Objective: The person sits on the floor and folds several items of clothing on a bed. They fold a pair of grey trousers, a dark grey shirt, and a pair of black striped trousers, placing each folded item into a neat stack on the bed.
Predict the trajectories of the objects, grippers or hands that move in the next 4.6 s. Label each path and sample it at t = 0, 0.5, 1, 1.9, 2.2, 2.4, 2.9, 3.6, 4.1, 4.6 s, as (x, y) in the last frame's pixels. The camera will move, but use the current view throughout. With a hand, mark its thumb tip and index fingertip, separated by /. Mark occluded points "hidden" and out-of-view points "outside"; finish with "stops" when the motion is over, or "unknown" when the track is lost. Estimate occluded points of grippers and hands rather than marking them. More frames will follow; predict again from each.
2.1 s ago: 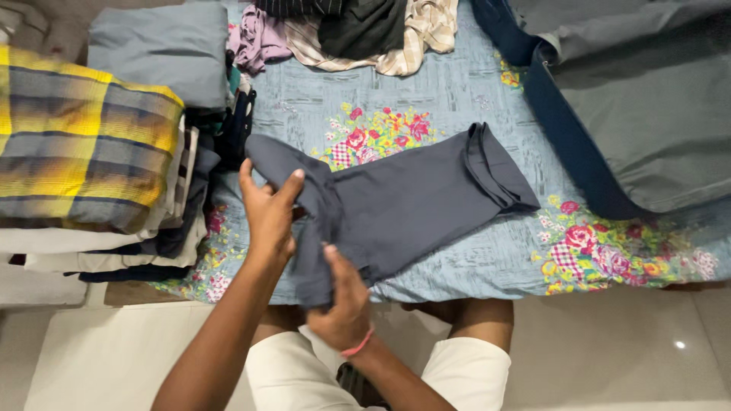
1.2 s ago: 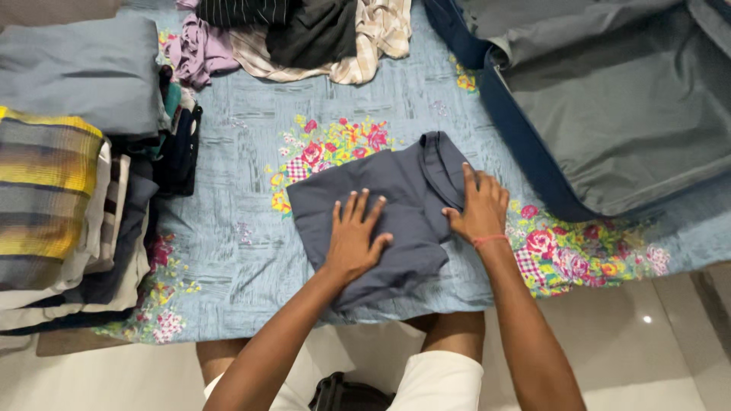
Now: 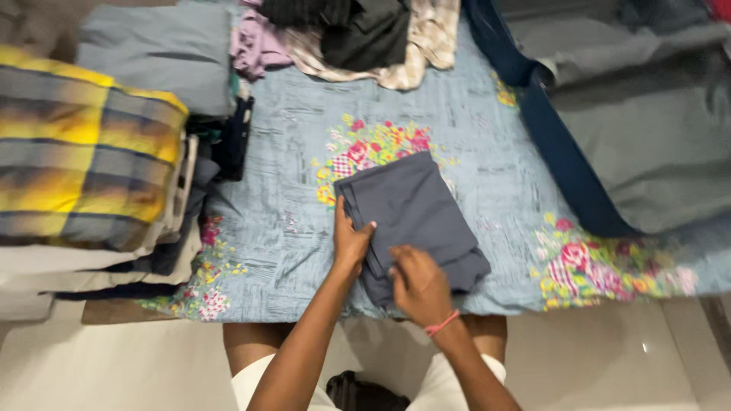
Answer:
grey trousers: (411, 223) (406, 224) (415, 228) outside (158, 26) (161, 36) (129, 17) (145, 26) stops
left hand: (376, 223)/(342, 195) (375, 233)/(348, 205) (384, 238)/(347, 224) outside (117, 10)/outside (130, 62)/(90, 32) (155, 89)/(139, 81) (135, 95)/(138, 92) (357, 168)/(355, 136) (353, 173)/(349, 154)
right hand: (394, 270)/(393, 247) (430, 252)/(442, 229) (449, 228)/(454, 216) outside (203, 34)/(209, 30) (203, 57)/(220, 35) (203, 98)/(156, 78) (206, 121)/(186, 102) (363, 181)/(354, 160) (388, 50)/(414, 27)

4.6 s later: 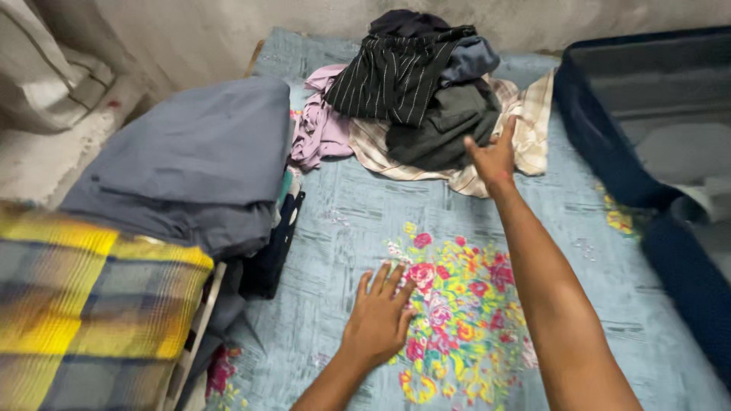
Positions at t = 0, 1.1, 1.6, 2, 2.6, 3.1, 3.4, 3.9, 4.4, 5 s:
dark grey ribbed pants: (445, 128) (450, 403) (512, 330) (463, 400) outside outside outside outside (564, 383) outside
left hand: (413, 312)/(411, 282) (274, 353)/(289, 350) (256, 349)/(283, 314) (316, 408)/(252, 398) outside outside outside (370, 395)/(377, 371) (363, 341)/(350, 308) (340, 335)/(324, 324)
right hand: (468, 148)/(503, 124) outside outside outside outside outside outside unknown

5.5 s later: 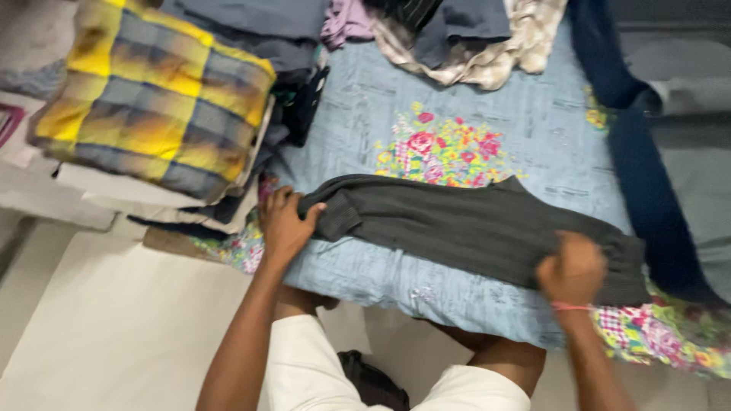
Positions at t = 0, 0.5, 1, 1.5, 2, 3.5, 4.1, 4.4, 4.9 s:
dark grey ribbed pants: (474, 228) (473, 235) (471, 232) (471, 238) (488, 239) (485, 235) (492, 235) (486, 236) (441, 226)
left hand: (322, 203)/(303, 191) (320, 203)/(299, 166) (302, 202)/(278, 187) (287, 196)/(271, 182) (394, 246)/(390, 215) (416, 234)/(410, 210) (460, 256)/(457, 229) (471, 257)/(464, 221) (416, 209)/(425, 193)
right hand: (558, 255)/(560, 237) (320, 242)/(327, 205) (298, 228)/(295, 193) (318, 206)/(318, 179) (409, 208)/(415, 198) (433, 186)/(426, 179) (569, 245)/(602, 237) (574, 254)/(592, 252) (457, 217)/(479, 195)

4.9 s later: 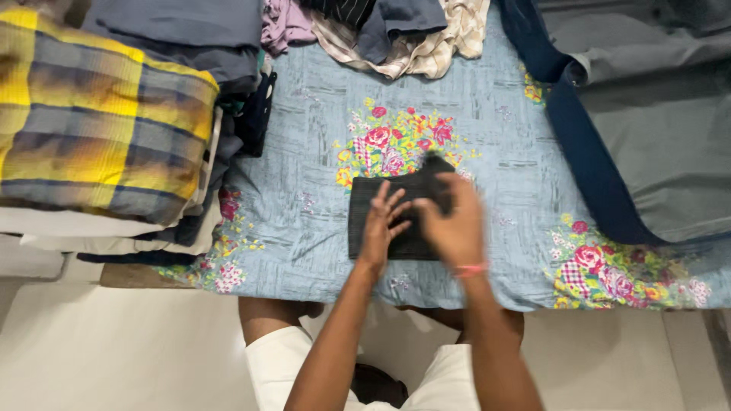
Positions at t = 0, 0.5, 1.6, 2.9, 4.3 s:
dark grey ribbed pants: (409, 217) (395, 215) (402, 220) outside (187, 4)
blue shorts: (400, 23) (400, 23) (400, 23) (400, 23) (379, 154)
left hand: (383, 204)/(389, 189) (370, 214)/(363, 195) (372, 234)/(331, 194) (228, 44)/outside (356, 196)/(363, 160)
right hand: (422, 206)/(440, 183) (420, 222)/(429, 203) (433, 216)/(433, 210) (321, 60)/(328, 39) (422, 279)/(417, 262)

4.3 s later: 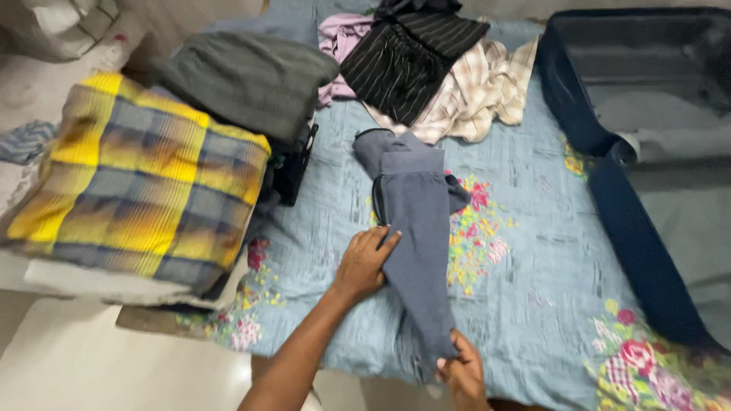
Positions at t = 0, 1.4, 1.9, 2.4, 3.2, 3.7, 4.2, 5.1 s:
blue shorts: (413, 228) (484, 309) (555, 311) (657, 248) (455, 289) (453, 293) (456, 304) (457, 303)
left hand: (386, 268)/(397, 233) (427, 294)/(433, 230) (467, 289)/(470, 276) (604, 286)/(616, 284) (356, 315)/(336, 291) (353, 368)/(378, 338) (346, 356)/(362, 340) (358, 348)/(371, 332)
right hand: (446, 364)/(442, 344) (564, 317)/(535, 298) outside outside (449, 367)/(451, 355) outside/(502, 398) outside outside/(563, 410)

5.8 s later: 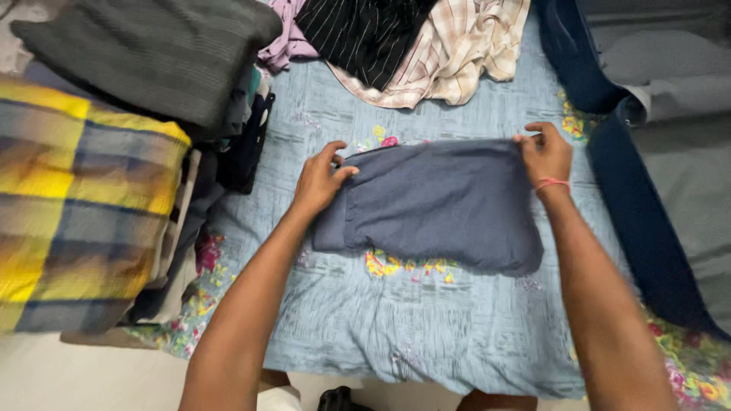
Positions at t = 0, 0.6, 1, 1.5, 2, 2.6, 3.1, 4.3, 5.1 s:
blue shorts: (432, 205) (435, 206) (436, 218) (365, 261) (419, 258) (414, 249) (416, 247) (406, 244) (166, 34)
left hand: (357, 168)/(342, 141) (344, 185)/(319, 182) (333, 187)/(319, 179) (251, 261)/(236, 241) (392, 185)/(371, 168) (415, 214)/(409, 183) (416, 192)/(407, 174) (364, 144)/(357, 119) outside
right hand: (524, 134)/(534, 126) (436, 282)/(441, 264) (348, 254)/(340, 216) (280, 341)/(274, 323) (411, 263)/(417, 256) (458, 264)/(460, 244) (450, 255)/(483, 240) (461, 268)/(472, 247) outside

